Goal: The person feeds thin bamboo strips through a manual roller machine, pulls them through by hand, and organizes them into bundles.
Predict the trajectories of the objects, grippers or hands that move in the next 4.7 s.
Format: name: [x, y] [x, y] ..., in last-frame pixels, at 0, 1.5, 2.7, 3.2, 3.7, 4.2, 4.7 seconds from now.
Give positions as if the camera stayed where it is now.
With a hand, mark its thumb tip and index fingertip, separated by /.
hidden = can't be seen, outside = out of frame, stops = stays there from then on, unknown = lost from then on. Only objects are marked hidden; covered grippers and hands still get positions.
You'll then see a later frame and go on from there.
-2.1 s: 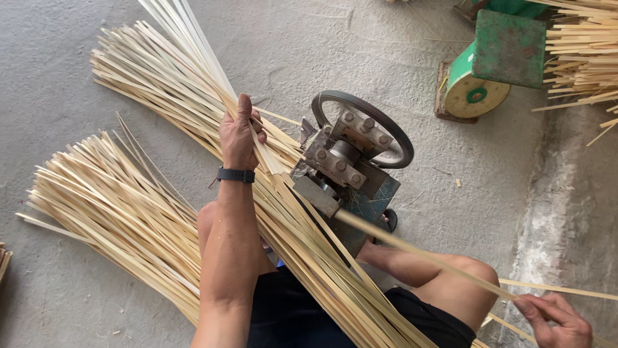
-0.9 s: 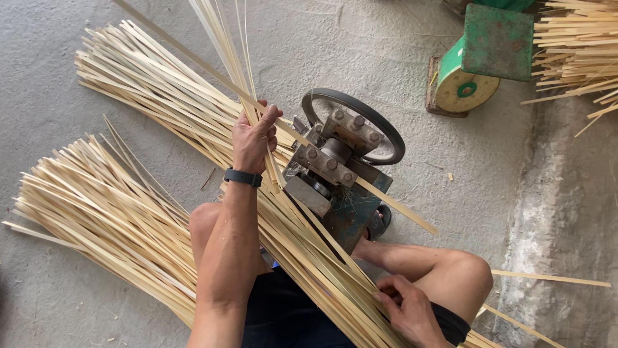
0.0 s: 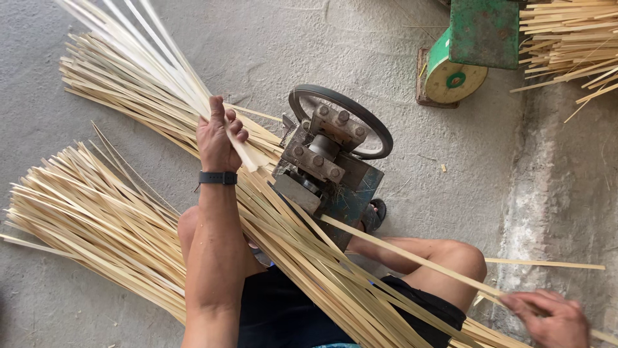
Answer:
bunch of pale thin bamboo strips: [174, 77] [205, 77] [211, 77] [178, 73] [194, 78] [212, 77] [214, 77]
single thin bamboo strip: [483, 287] [184, 80] hidden hidden hidden hidden hidden
single thin bamboo strip: hidden [490, 283] [234, 104] hidden hidden hidden hidden
single thin bamboo strip: hidden hidden [459, 286] [498, 264] [466, 249] [389, 202] [235, 109]
left hand: [210, 98]/[220, 100] [244, 103]/[246, 107] [251, 107]/[248, 105] [220, 96]/[223, 105] [247, 106]/[238, 104] [255, 110]/[245, 105] [251, 104]/[249, 104]
right hand: [506, 303]/[516, 305] [510, 291]/[512, 294] [441, 289]/[441, 278] [504, 283]/[521, 279] [443, 260]/[457, 242] [462, 256]/[473, 251] [418, 264]/[423, 256]

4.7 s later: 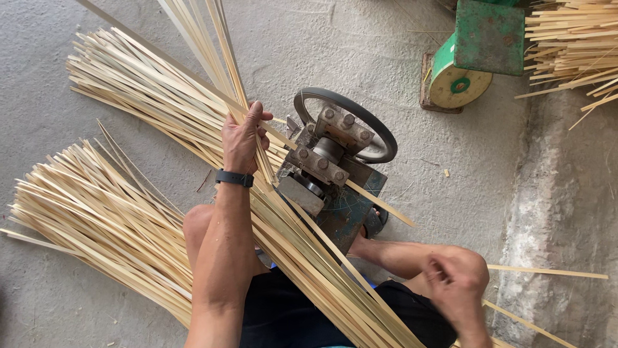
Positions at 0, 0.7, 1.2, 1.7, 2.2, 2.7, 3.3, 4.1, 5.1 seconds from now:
bunch of pale thin bamboo strips: [222, 77] [109, 110] [100, 264] hidden hidden hidden hidden hidden hidden
long bundle of yellow bamboo strips: [348, 304] [330, 274] [297, 270] [323, 275] [401, 287] [453, 287] [491, 319] [479, 325] [408, 287]
single thin bamboo strip: hidden hidden hidden hidden hidden outside outside outside [506, 241]
left hand: [258, 105]/[256, 105] [132, 122]/[143, 132] [173, 290]/[178, 298] [178, 270]/[145, 289] [159, 255]/[134, 257] [255, 246]/[212, 240] [407, 302]/[413, 243] [412, 291]/[407, 249] [239, 113]/[236, 112]
right hand: [421, 267]/[427, 260] [361, 290]/[367, 270] [322, 273]/[313, 260] [340, 314]/[347, 259] [366, 281]/[377, 236] [366, 258]/[376, 245] outside outside [465, 234]/[475, 228]

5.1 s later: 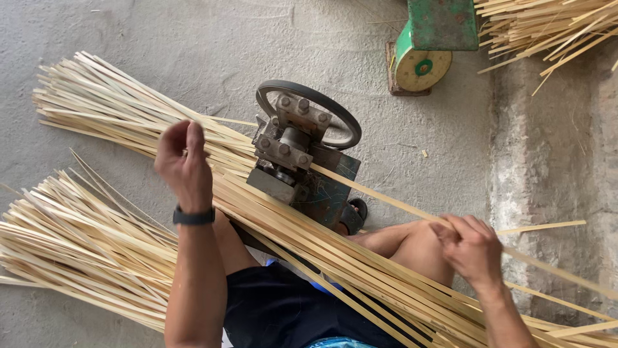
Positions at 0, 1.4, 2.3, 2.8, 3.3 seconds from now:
single thin bamboo strip: [459, 230] [143, 78] [200, 98] hidden hidden
single thin bamboo strip: hidden [479, 250] [237, 118] [166, 109] [191, 101]
single thin bamboo strip: hidden hidden hidden [499, 266] [350, 184]
left hand: [195, 126]/[194, 125] [189, 106]/[201, 101] [214, 102]/[227, 102] [170, 104]/[192, 101] [202, 100]/[214, 109]
right hand: [431, 228]/[441, 221] [463, 247]/[469, 240] [372, 266]/[376, 260] [488, 267]/[500, 264] [371, 245]/[375, 231]

